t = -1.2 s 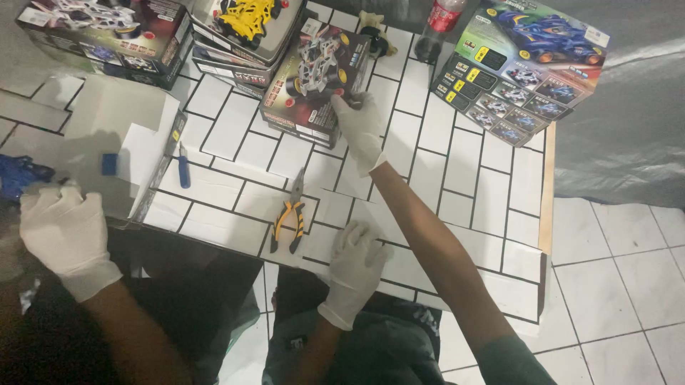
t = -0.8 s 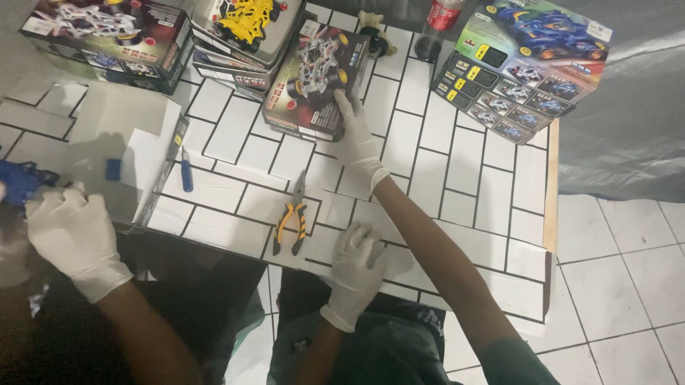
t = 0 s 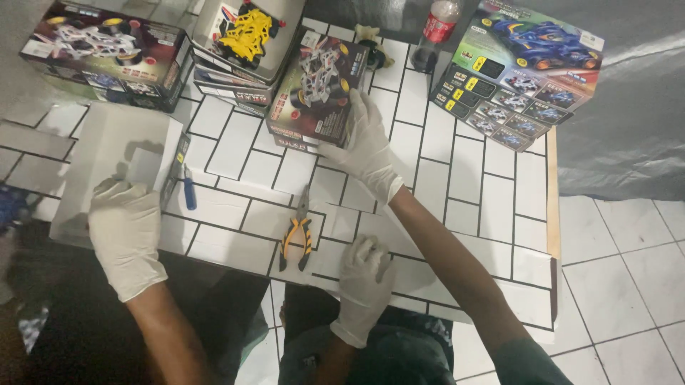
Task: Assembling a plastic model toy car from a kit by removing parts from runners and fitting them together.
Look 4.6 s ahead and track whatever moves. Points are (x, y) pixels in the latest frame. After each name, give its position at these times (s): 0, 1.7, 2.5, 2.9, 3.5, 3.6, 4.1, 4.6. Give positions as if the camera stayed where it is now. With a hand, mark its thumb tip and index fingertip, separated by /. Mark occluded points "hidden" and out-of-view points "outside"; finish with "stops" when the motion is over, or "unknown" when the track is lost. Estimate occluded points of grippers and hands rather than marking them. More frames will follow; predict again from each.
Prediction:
dark model kit box with white car picture: (317, 88) (309, 115) stops
gray cardboard box tray: (248, 37) (362, 55) (467, 237) (459, 238) (453, 236) stops
yellow car body shell: (247, 35) (359, 76) (444, 240) (438, 238) (441, 239) stops
black car chassis: (246, 41) (359, 83) (443, 242) (438, 241) (441, 244) stops
small red guide roller: hidden (341, 43) (472, 220) (469, 225) (467, 224) (467, 224) (466, 223) (475, 225)
small red guide roller: hidden (389, 43) (480, 258) (467, 264) stops
small red guide roller: hidden (329, 102) (405, 223) (403, 213) (392, 210) stops
left hand: (395, 266)/(368, 239) (388, 262)/(379, 244) (443, 294)/(402, 233) (420, 274)/(399, 231) (437, 246)/(438, 231) stops
right hand: (319, 147)/(354, 88) (418, 73)/(413, 56) (448, 283)/(461, 283) (471, 281)/(463, 286) (456, 217)/(465, 227) (452, 219)/(464, 227) (469, 221)/(469, 213) (470, 231)/(465, 226)

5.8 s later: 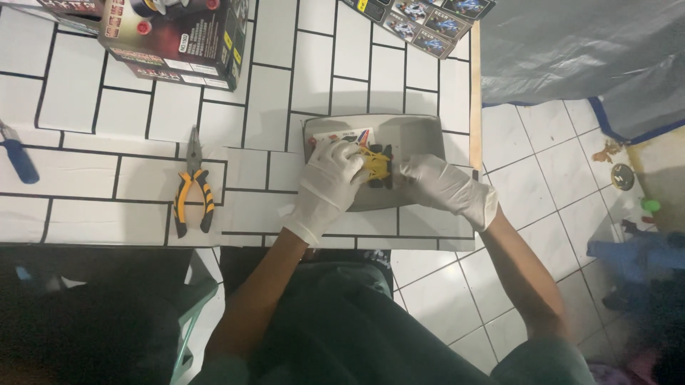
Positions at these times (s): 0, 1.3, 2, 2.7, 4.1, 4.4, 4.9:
yellow car body shell: (370, 165) (374, 150) (396, 169) (394, 172) (387, 158) (365, 149) (361, 170)
black car chassis: (372, 170) (351, 146) (391, 152) (399, 153) (381, 147) (348, 137) (348, 166)
small red guide roller: (394, 182) hidden hidden hidden (396, 157) (396, 157) hidden
small red guide roller: (312, 141) (353, 113) (417, 136) hidden hidden hidden hidden
left hand: (368, 175)/(361, 164) (370, 151)/(358, 139) (383, 182)/(383, 141) (366, 190)/(380, 139) (379, 165)/(368, 124) (372, 141)/(351, 125) (368, 130)/(352, 134)
right hand: (395, 190)/(389, 175) (366, 181)/(382, 145) (420, 138)/(417, 148) (410, 155)/(421, 146) (417, 150)/(425, 145) (409, 160)/(409, 149) (359, 175)/(372, 124)

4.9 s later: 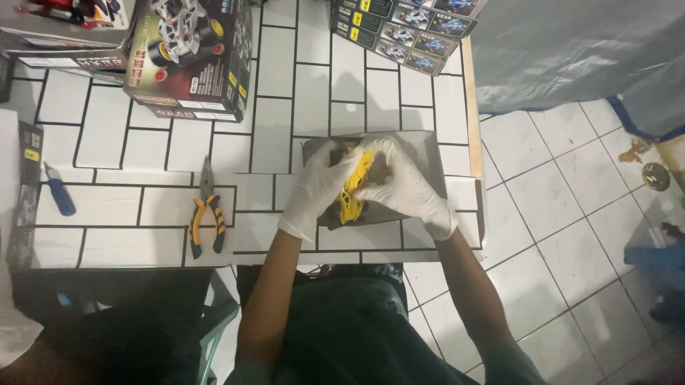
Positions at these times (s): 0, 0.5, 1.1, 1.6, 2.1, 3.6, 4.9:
yellow car body shell: (355, 186) (374, 168) (413, 169) (411, 168) (394, 174) (375, 187) (371, 217)
black car chassis: (340, 184) (348, 179) (355, 179) (357, 185) (336, 177) stops
left hand: (358, 149)/(345, 154) (358, 170)/(339, 154) (366, 148)/(360, 148) (369, 159)/(367, 153) (390, 174)/(390, 156) (377, 169)/(381, 172) (364, 213)/(367, 206)
right hand: (353, 192)/(362, 143) (368, 171)/(388, 142) (426, 165)/(441, 141) (431, 161)/(443, 143) (398, 181)/(417, 154) (397, 185)/(383, 201) (377, 228)/(395, 225)

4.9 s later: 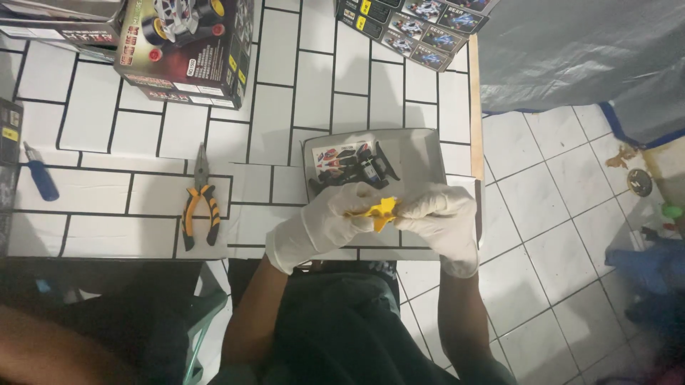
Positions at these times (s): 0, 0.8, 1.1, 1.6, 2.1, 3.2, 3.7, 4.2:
yellow car body shell: (374, 213) (379, 220) (379, 211) (376, 210) (340, 182) (407, 165) stops
small yellow spoiler piece: (383, 221) (392, 232) (399, 217) (392, 215) (452, 253) hidden hidden hidden
left hand: (367, 208)/(371, 202) (370, 225)/(373, 218) (371, 217)/(375, 216) (373, 215)/(375, 210) (345, 190)/(348, 187) (354, 204)/(341, 185) (343, 216)/(341, 194) (346, 214)/(344, 204)
right hand: (382, 225)/(400, 223) (396, 227)/(401, 223) (403, 211)/(433, 196) (388, 217)/(389, 203) (439, 252)/(441, 240) (415, 164)/(414, 153) (347, 183)/(346, 178) (364, 192)/(364, 184)

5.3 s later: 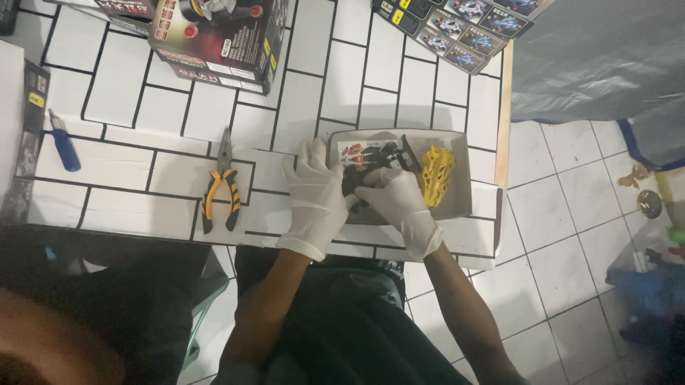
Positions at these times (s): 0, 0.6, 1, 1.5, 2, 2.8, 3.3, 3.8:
yellow car body shell: (436, 175) (436, 175) (436, 175) (426, 154) (405, 139) (457, 187) stops
black car chassis: (377, 169) (377, 169) (378, 169) (385, 167) (373, 181) (355, 175) (365, 163) (366, 159)
left hand: (357, 199)/(339, 174) (361, 195)/(338, 166) (363, 194)/(338, 170) (382, 183)/(356, 171) (389, 167)/(377, 194) (354, 157)/(346, 187) (359, 150)/(354, 145) (348, 175)/(356, 152)
right hand: (357, 190)/(364, 179) (358, 190)/(361, 184) (359, 190)/(360, 184) (366, 202)/(369, 189) (376, 205)/(378, 197) (428, 178)/(418, 154) (414, 175)/(409, 168) (364, 199)/(364, 185)

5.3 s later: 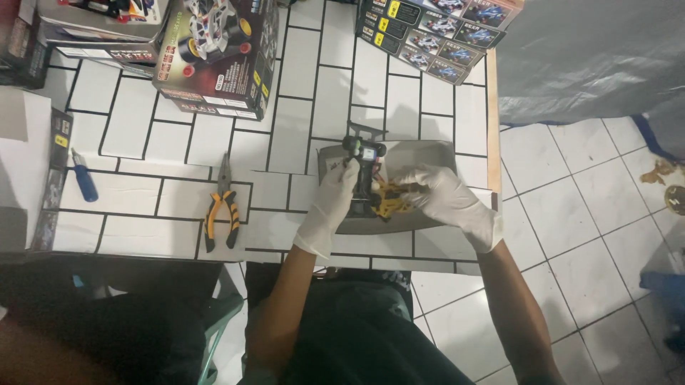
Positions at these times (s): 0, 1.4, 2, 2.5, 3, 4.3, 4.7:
black car chassis: (363, 169) (352, 158) (356, 161) (360, 166) (338, 178) (350, 181) (344, 188)
left hand: (358, 162)/(355, 164) (357, 180)/(348, 157) (365, 180)/(356, 158) (360, 183)/(363, 169) (333, 201)/(336, 184) (349, 213)/(346, 197) (348, 218)/(343, 202)
right hand: (397, 198)/(393, 187) (362, 190)/(366, 179) (365, 188)/(368, 182) (366, 193)/(368, 193) (365, 195)/(374, 195) (372, 200)/(378, 206) (367, 204)/(372, 213)

